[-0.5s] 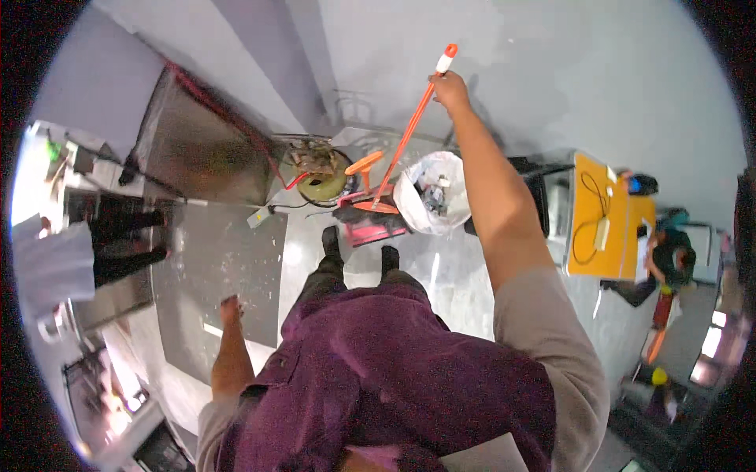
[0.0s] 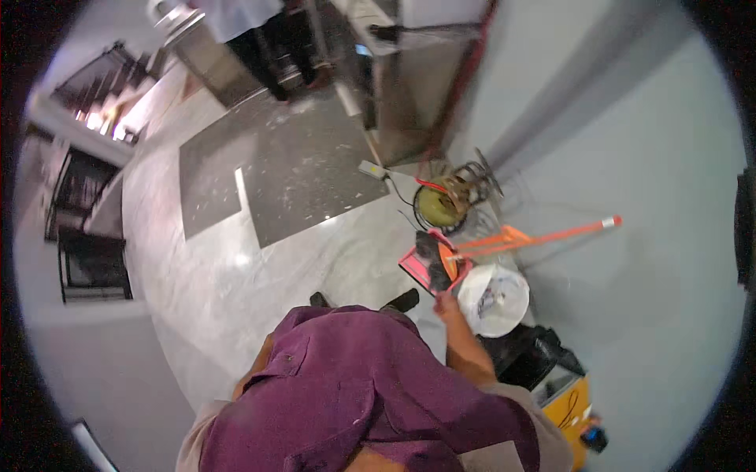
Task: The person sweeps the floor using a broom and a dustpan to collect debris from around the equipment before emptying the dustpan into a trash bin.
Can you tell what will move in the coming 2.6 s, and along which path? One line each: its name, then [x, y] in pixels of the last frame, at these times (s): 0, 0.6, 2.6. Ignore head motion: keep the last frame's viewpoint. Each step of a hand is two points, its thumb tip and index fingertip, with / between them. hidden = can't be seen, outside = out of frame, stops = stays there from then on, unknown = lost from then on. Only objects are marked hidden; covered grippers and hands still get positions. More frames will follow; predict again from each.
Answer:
left hand: [283, 331]/[282, 327] [91, 241]/[93, 230] [134, 124]/[137, 126]
right hand: [438, 289]/[437, 293] [369, 249]/[371, 251] [177, 74]/[180, 74]

